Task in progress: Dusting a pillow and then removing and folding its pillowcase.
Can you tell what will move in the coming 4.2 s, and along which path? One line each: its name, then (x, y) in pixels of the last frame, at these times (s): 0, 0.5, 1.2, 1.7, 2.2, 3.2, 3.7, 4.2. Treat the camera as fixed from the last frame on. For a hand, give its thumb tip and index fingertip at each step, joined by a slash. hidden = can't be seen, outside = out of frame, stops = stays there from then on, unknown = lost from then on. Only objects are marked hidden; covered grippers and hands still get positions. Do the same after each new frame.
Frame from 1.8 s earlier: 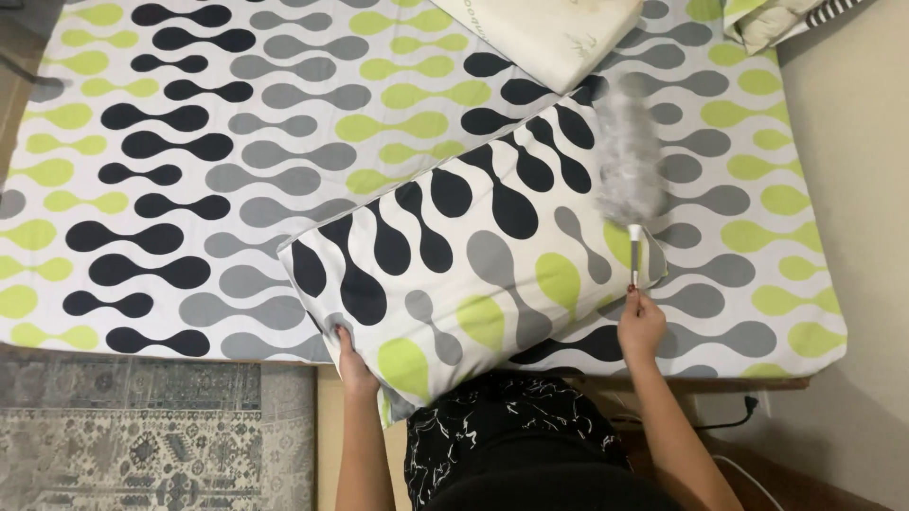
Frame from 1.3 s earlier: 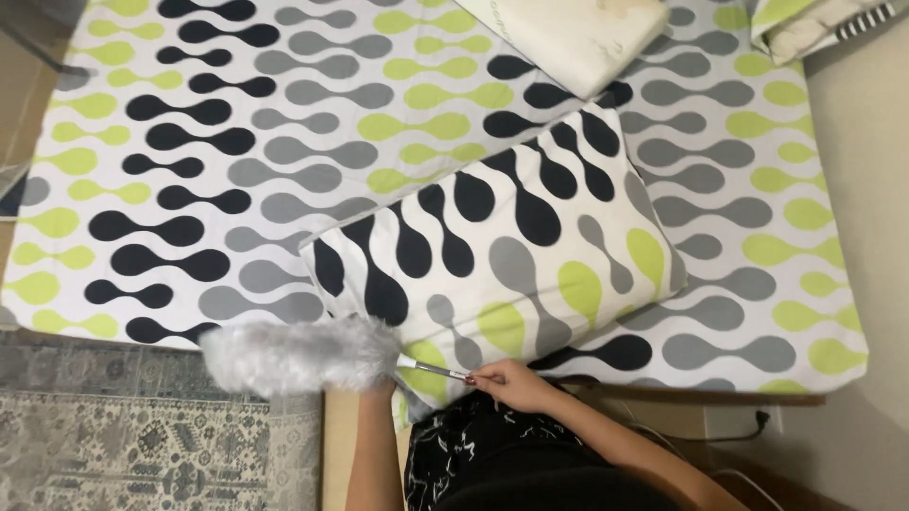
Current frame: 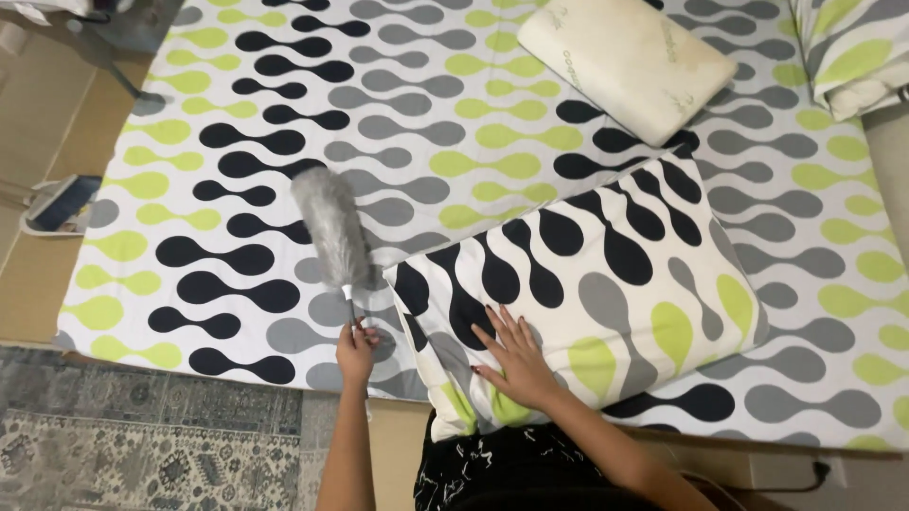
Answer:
gray feather duster: (337, 248) (360, 248) (367, 240) stops
plain white pillow: hidden hidden (545, 301) (552, 303) (595, 319) (603, 325) (578, 315) (537, 317)
black, gray and lime patterned pillowcase: (571, 291) (571, 291) (572, 291) (585, 290) (649, 305) (674, 279) (656, 283) (627, 277)
left hand: (358, 329)/(363, 320) (389, 315)/(371, 297) (433, 335)/(404, 330) (418, 293)/(408, 287) (480, 304)/(477, 300) (551, 359)/(544, 351) (502, 295)/(485, 317) (412, 295)/(404, 293)
right hand: (475, 370)/(474, 327) (483, 353)/(467, 325) (538, 332)/(528, 340) (597, 353)/(577, 353) (600, 316)/(607, 275) (631, 230)/(622, 208) (570, 375)/(600, 327) (608, 315)/(604, 311)

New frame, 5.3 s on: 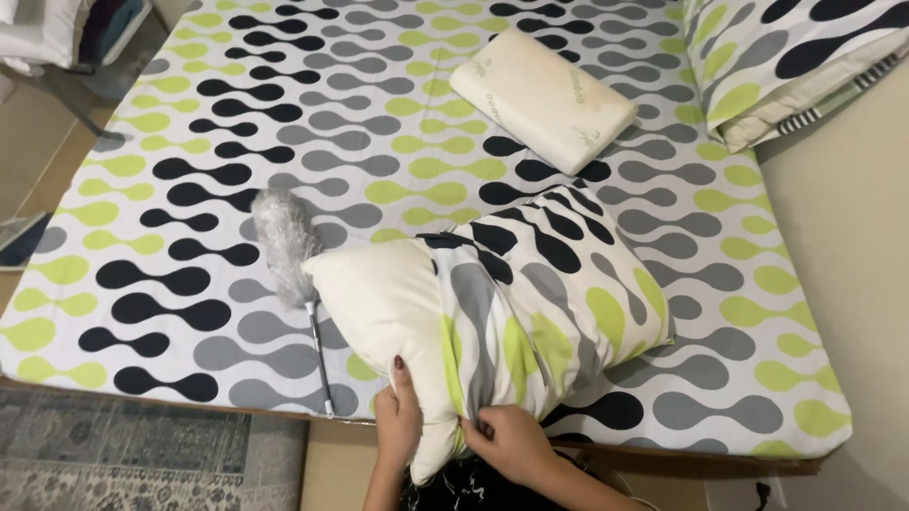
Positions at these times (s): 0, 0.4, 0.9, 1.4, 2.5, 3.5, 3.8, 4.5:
plain white pillow: (469, 319) (473, 312) (483, 318) (478, 349) (463, 337) (470, 366) (465, 378) (471, 365)
black, gray and lime patterned pillowcase: (547, 301) (555, 291) (569, 278) (554, 301) (544, 295) (575, 306) (575, 313) (595, 330)
left hand: (399, 364)/(418, 413) (391, 347)/(409, 393) (381, 362)/(402, 407) (381, 419)/(374, 443) (427, 271)/(400, 287) (451, 346)/(429, 355) (438, 371)/(414, 374) (394, 368)/(379, 370)
right hand: (459, 425)/(489, 440) (510, 412)/(520, 413) (582, 349)/(587, 356) (499, 311)/(518, 292) (514, 382)/(514, 364) (474, 291)/(486, 283) (481, 276)/(497, 289) (578, 288)/(574, 280)

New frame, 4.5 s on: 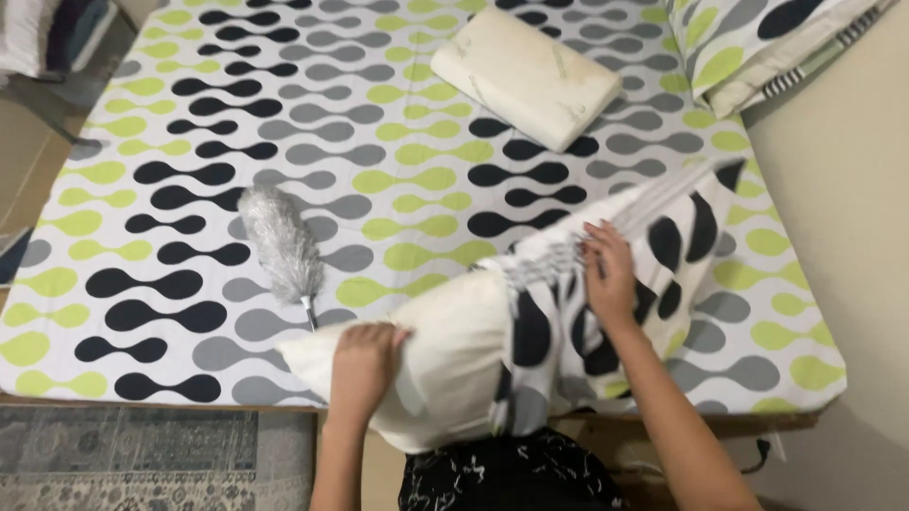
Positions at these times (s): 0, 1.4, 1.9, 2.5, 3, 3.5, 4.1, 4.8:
plain white pillow: (490, 334) (470, 288) (468, 286) (459, 306) (456, 307) (468, 299) (465, 289) (461, 282)
black, gray and lime patterned pillowcase: (611, 291) (557, 261) (559, 258) (547, 278) (543, 276) (555, 262) (551, 266) (552, 255)
left hand: (414, 342)/(399, 344) (363, 383)/(379, 405) (323, 361)/(351, 385) (303, 393)/(318, 423) (345, 311)/(327, 297) (438, 238)/(421, 230) (441, 234)/(437, 247) (424, 239)/(426, 234)
right hand: (592, 250)/(587, 242) (511, 354)/(503, 376) (540, 331)/(532, 347) (602, 352)/(592, 366) (613, 294)/(603, 300) (499, 233)/(508, 215) (526, 216)/(518, 219) (603, 239)/(608, 217)

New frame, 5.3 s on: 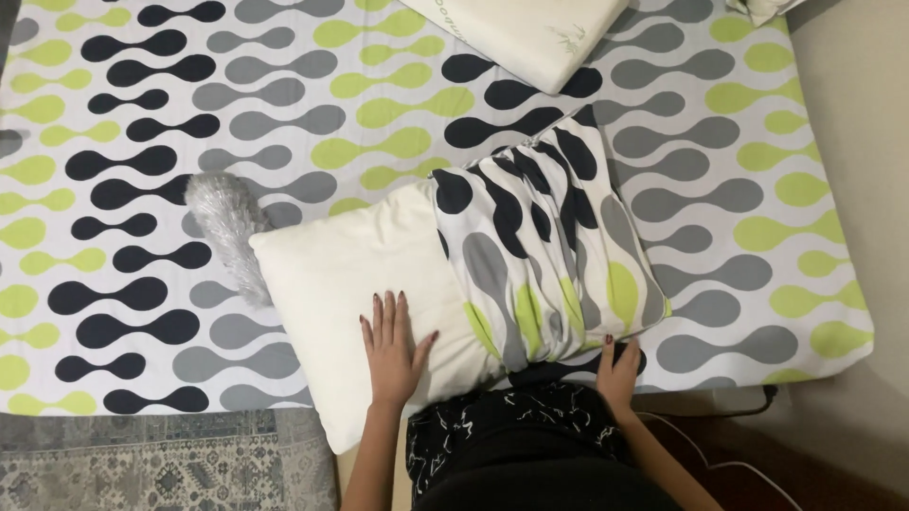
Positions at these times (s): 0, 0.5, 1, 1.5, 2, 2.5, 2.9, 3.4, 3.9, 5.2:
plain white pillow: (433, 284) (424, 290) (419, 302) (393, 320) (418, 326) (417, 318) (417, 330) (409, 333) (412, 326) (359, 344)
black, gray and lime patterned pillowcase: (540, 248) (528, 251) (534, 258) (553, 295) (531, 306) (526, 295) (534, 301) (577, 270) (590, 259) (526, 255)
left hand: (428, 329)/(397, 293) (478, 364)/(437, 320) (444, 336)/(417, 307) (362, 345)/(342, 327) (381, 387)/(381, 366) (420, 235)/(415, 216) (422, 227)/(419, 241) (377, 232)/(381, 239) (384, 238)/(391, 248) (328, 298)/(333, 303)
right hand: (607, 339)/(635, 335) (610, 301)/(598, 304) (630, 296)/(625, 326) (789, 280)/(759, 306) (661, 276)/(661, 293) (568, 219)/(585, 223) (600, 242)/(603, 248) (844, 136)/(823, 163) (805, 168)/(793, 173) (677, 168)/(665, 174)

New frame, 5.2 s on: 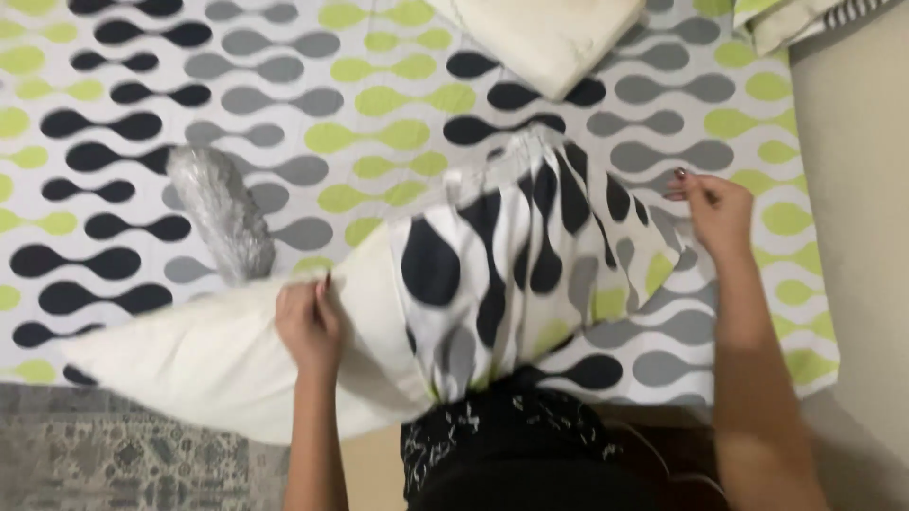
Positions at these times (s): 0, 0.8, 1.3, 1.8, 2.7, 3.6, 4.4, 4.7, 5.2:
plain white pillow: (348, 334) (354, 277) (346, 276) (348, 274) (351, 269) (377, 279) (365, 289) (360, 295) (360, 315)
black, gray and lime patterned pillowcase: (528, 255) (506, 227) (506, 222) (508, 225) (502, 216) (547, 230) (531, 233) (528, 242) (537, 245)
left hand: (319, 284)/(323, 290) (404, 318)/(386, 284) (428, 353)/(392, 302) (372, 328)/(377, 295) (343, 300)/(353, 274) (367, 353)/(382, 318) (409, 228)/(396, 199) (404, 209)/(391, 183) (403, 199)/(391, 214)
right hand: (691, 177)/(677, 182) (480, 323)/(482, 337) (490, 327)/(490, 345) (585, 301)/(573, 313) (592, 262)/(594, 289) (695, 245)/(684, 274) (450, 240)/(467, 210) (455, 230)/(460, 203) (504, 213)/(501, 211)

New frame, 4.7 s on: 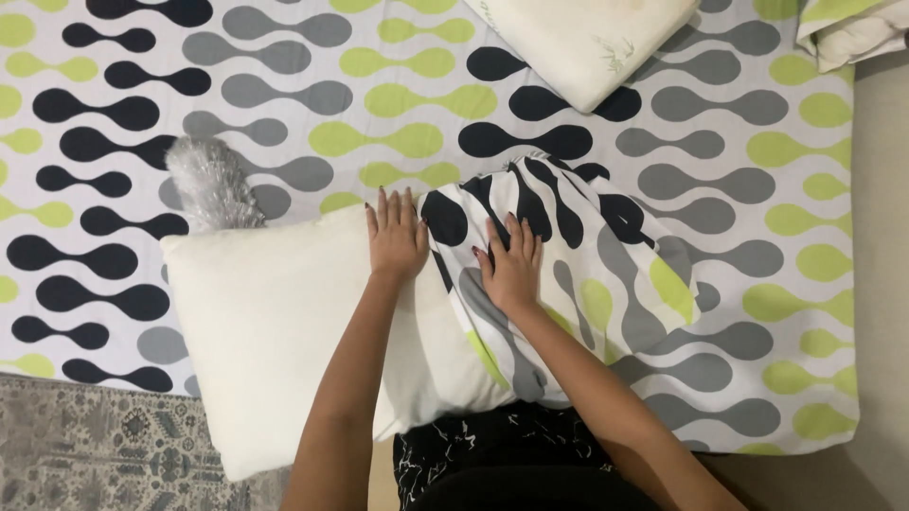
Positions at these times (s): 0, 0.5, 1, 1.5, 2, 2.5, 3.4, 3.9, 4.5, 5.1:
plain white pillow: (369, 315) (369, 341) (390, 341) (371, 380) (344, 421) (302, 307) (315, 339) stops
black, gray and lime patterned pillowcase: (557, 273) (565, 269) (596, 285) (587, 269) (605, 190) (604, 249) (588, 279) (591, 313) (541, 307) (565, 319)
left hand: (421, 222)/(408, 191) (421, 214)/(407, 229) (483, 216)/(455, 211) (432, 277)/(414, 255) (428, 365)/(414, 355) (172, 216)/(165, 223) (529, 280)/(521, 239) (461, 300)/(458, 294) (453, 351)/(440, 334) (555, 447)/(547, 393)
right hand: (477, 251)/(485, 222) (531, 230)/(528, 227) (559, 282)/(545, 291) (637, 196)/(639, 228) (698, 171)/(683, 188) (678, 280)/(719, 302) (550, 353)/(556, 365) (682, 404)/(692, 360) (626, 366)/(642, 342) (574, 320)/(578, 307)

